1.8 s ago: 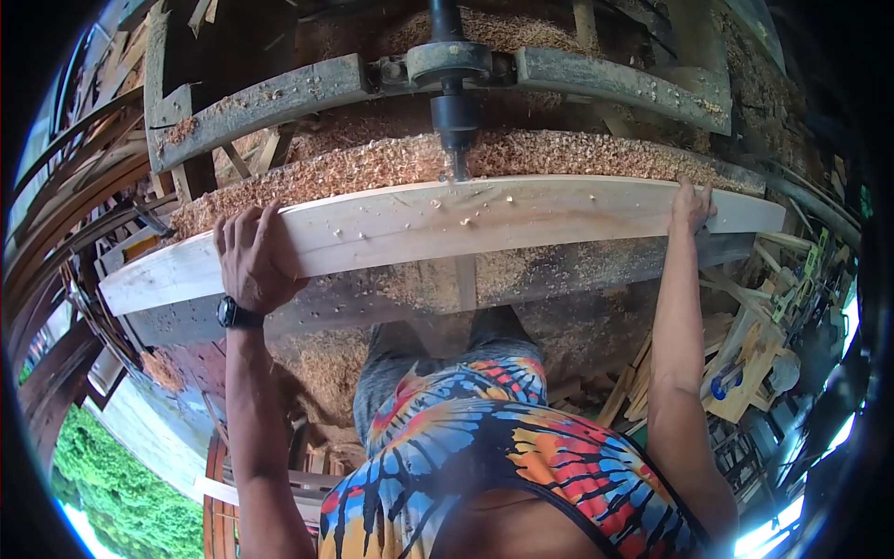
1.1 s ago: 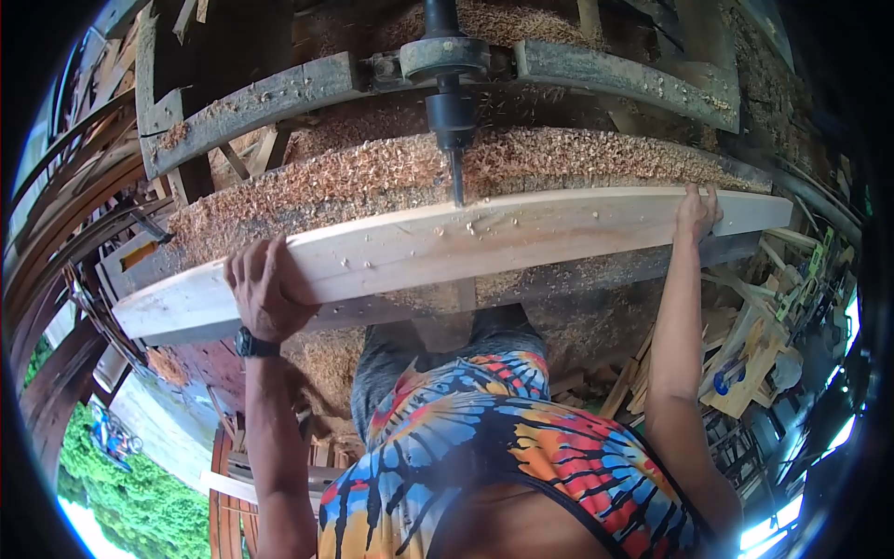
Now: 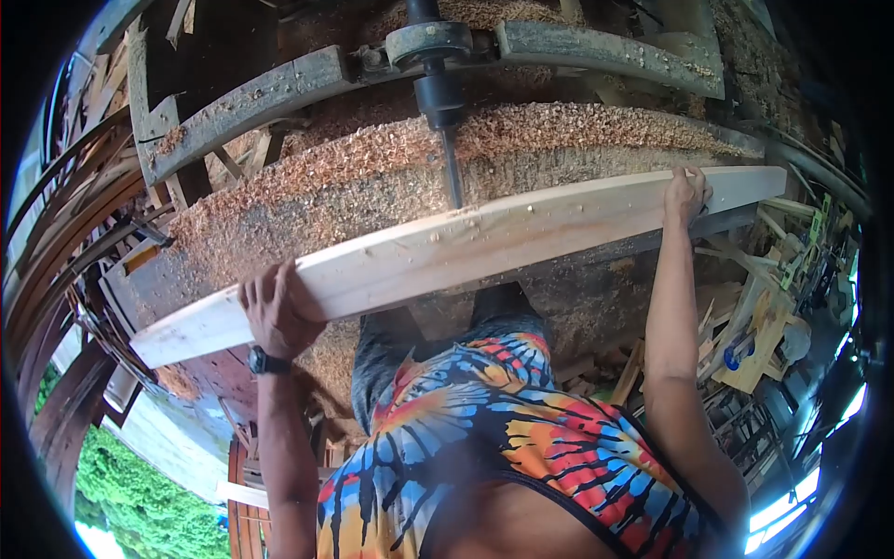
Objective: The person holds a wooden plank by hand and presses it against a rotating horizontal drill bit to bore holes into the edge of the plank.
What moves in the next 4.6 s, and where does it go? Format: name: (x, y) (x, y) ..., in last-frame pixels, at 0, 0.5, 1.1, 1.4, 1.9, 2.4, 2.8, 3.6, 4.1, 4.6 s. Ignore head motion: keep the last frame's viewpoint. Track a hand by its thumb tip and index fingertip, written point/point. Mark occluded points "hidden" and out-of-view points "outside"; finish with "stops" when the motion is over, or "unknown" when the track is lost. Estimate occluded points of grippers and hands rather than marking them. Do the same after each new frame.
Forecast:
long pale wooden plank: (447, 250) (444, 253) (437, 202) (445, 246) (438, 203) (445, 205) (456, 202) (446, 240) (446, 252) (436, 216)
left hand: (311, 308)/(292, 259) (314, 309)/(292, 262) (292, 258)/(273, 197) (302, 301)/(287, 251) (286, 263)/(268, 199) (299, 269)/(277, 203) (297, 275)/(283, 202) (306, 304)/(289, 247) (307, 312)/(294, 258) (287, 275)/(275, 212)
right hand: (669, 167)/(682, 168) (675, 170)/(690, 170) (677, 145)/(691, 151) (675, 162)/(687, 166) (677, 143)/(689, 149) (677, 142)/(689, 149) (679, 141)/(689, 149) (668, 158)/(682, 161) (672, 165)/(684, 168) (675, 148)/(685, 152)

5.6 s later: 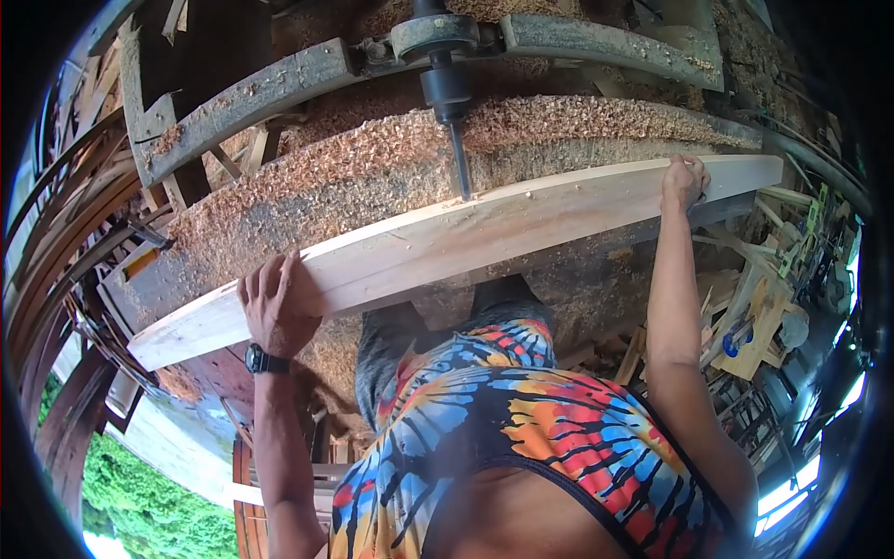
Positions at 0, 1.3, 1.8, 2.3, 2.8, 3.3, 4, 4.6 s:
long pale wooden plank: (444, 242) (435, 202) (437, 198) (391, 207) (379, 209) (385, 217) stops
left hand: (305, 303)/(294, 248) (283, 266)/(273, 203) (283, 261)/(262, 197) (135, 291)/(125, 312) (122, 292)/(115, 303) (110, 289)/(115, 308) (108, 291)/(118, 308) (118, 295)/(120, 300)
right hand: (673, 153)/(684, 156) (673, 148)/(681, 153) (672, 138)/(688, 144) (647, 134)/(678, 151) (652, 137)/(663, 151) (657, 154)/(681, 168) (666, 150)/(693, 166) (655, 139)/(677, 170)

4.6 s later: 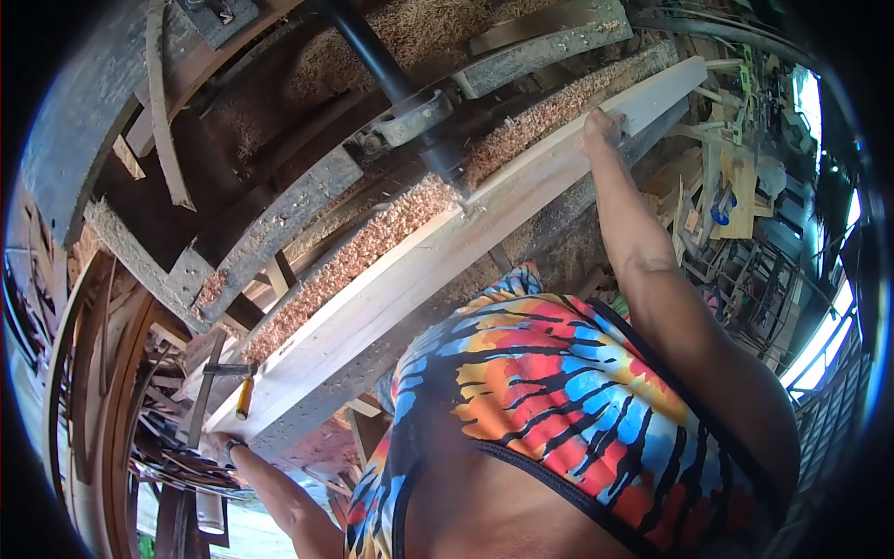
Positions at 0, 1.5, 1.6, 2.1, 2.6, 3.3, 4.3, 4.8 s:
long pale wooden plank: (422, 266) (414, 268) (416, 269) (415, 267) (415, 273) (412, 272) (396, 251) (373, 270)
left hand: (200, 431)/(200, 434) (206, 435)/(218, 454) (202, 437)/(216, 457) (211, 427)/(219, 449) (207, 435)/(225, 446) (211, 432)/(231, 451) (242, 420)/(242, 435) (296, 426)/(292, 444)
right hand: (592, 106)/(616, 120) (592, 96)/(614, 108) (590, 100)/(615, 111) (595, 95)/(625, 104) (586, 97)/(616, 105) (588, 95)/(618, 102) (588, 97)/(617, 101) (568, 106)/(592, 89)

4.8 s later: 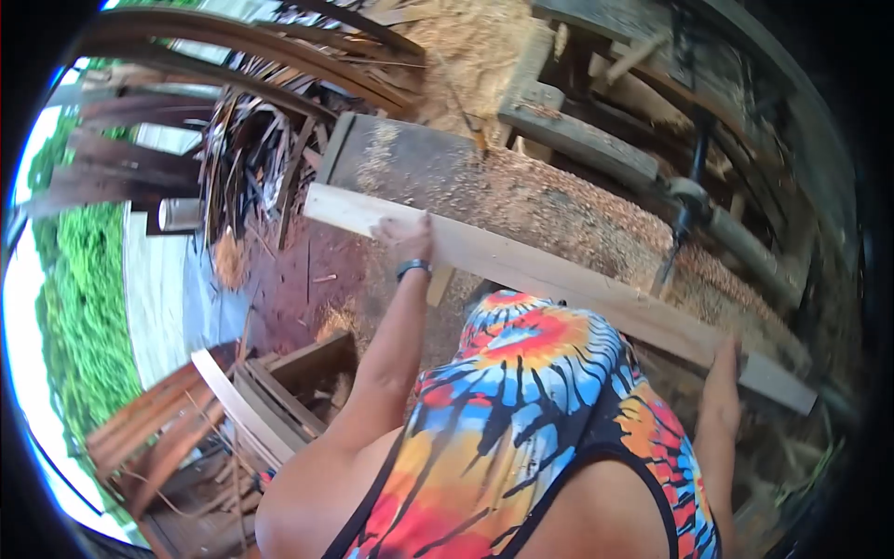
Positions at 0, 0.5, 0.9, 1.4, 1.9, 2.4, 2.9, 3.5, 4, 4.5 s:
long pale wooden plank: (538, 273) (571, 285) (587, 287) (609, 301) (597, 299) (578, 278) (578, 278) (595, 310) (597, 348) (589, 329)
left hand: (423, 210)/(382, 219) (408, 185)/(413, 164) unknown
right hand: (739, 306)/(756, 315) (704, 340)/(717, 348) (698, 349)/(710, 356) (717, 367)/(735, 364) (720, 358)/(742, 362) (587, 317)/(625, 297) (562, 298)/(596, 277) (708, 392)/(735, 347) (741, 394)/(750, 362) (716, 365)/(728, 327)

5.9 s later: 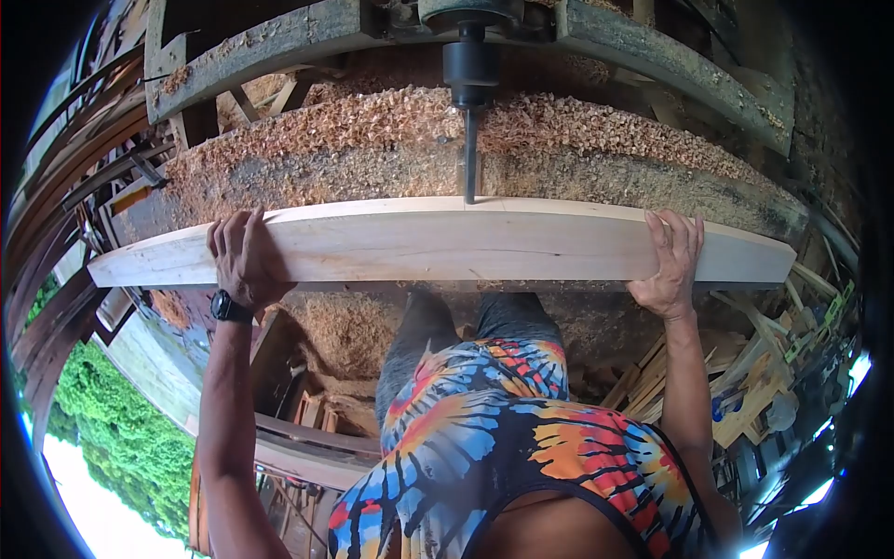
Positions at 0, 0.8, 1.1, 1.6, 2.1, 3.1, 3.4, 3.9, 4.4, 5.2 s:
long pale wooden plank: (440, 242) (437, 244) (438, 243) (435, 241) (447, 198) (438, 158) (438, 150) (440, 133) (437, 206) (435, 233)
left hand: (281, 259)/(259, 206) (283, 263)/(259, 204) (281, 261)/(258, 203) (281, 256)/(256, 197) (284, 254)/(255, 194) (284, 242)/(249, 184) (284, 235)/(246, 173) (286, 232)/(244, 170) (282, 273)/(252, 214) (265, 261)/(240, 203)
right hand: (630, 269)/(647, 209) (624, 267)/(646, 208) (627, 267)/(647, 208) (634, 263)/(646, 201) (620, 258)/(660, 192) (647, 204)/(677, 179) (650, 192)/(681, 167) (653, 184)/(685, 163) (621, 256)/(656, 235) (612, 251)/(649, 229)

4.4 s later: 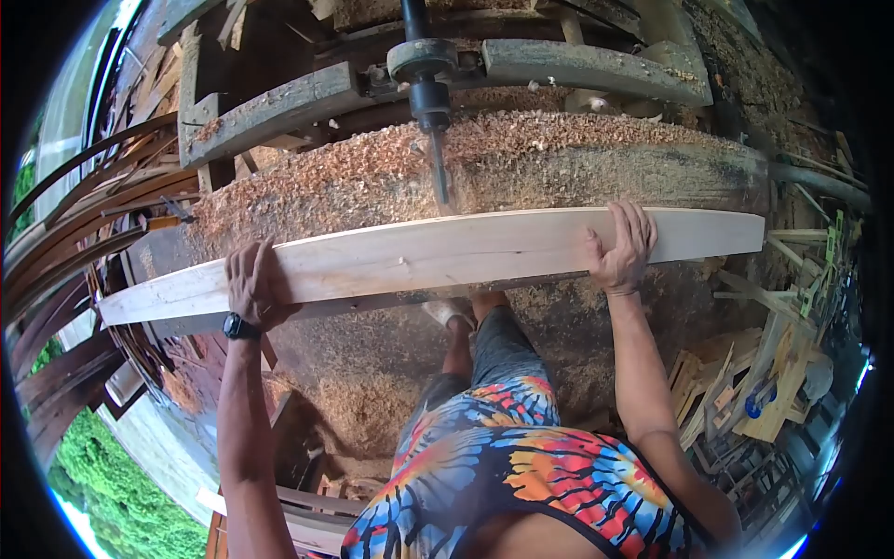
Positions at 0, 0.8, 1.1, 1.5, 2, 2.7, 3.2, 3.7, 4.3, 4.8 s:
long pale wooden plank: (430, 254) (428, 244) (426, 243) (424, 239) (420, 237) (420, 236) (412, 232) (367, 229) (393, 204) (401, 197)
left hand: (292, 301)/(269, 237) (277, 291)/(259, 230) (276, 289)/(259, 229) (274, 284)/(258, 226) (273, 283)/(258, 225) (273, 285)/(256, 222) (272, 277)/(255, 216) (274, 270)/(251, 205) (267, 250)/(248, 190) (268, 249)/(248, 188)
right hand: (586, 226)/(612, 202) (576, 224)/(603, 198) (576, 221)/(602, 196) (575, 218)/(601, 193) (575, 216)/(601, 192) (574, 216)/(600, 191) (576, 214)/(600, 190) (587, 202)/(604, 176) (577, 179)/(597, 154) (573, 167)/(594, 143)

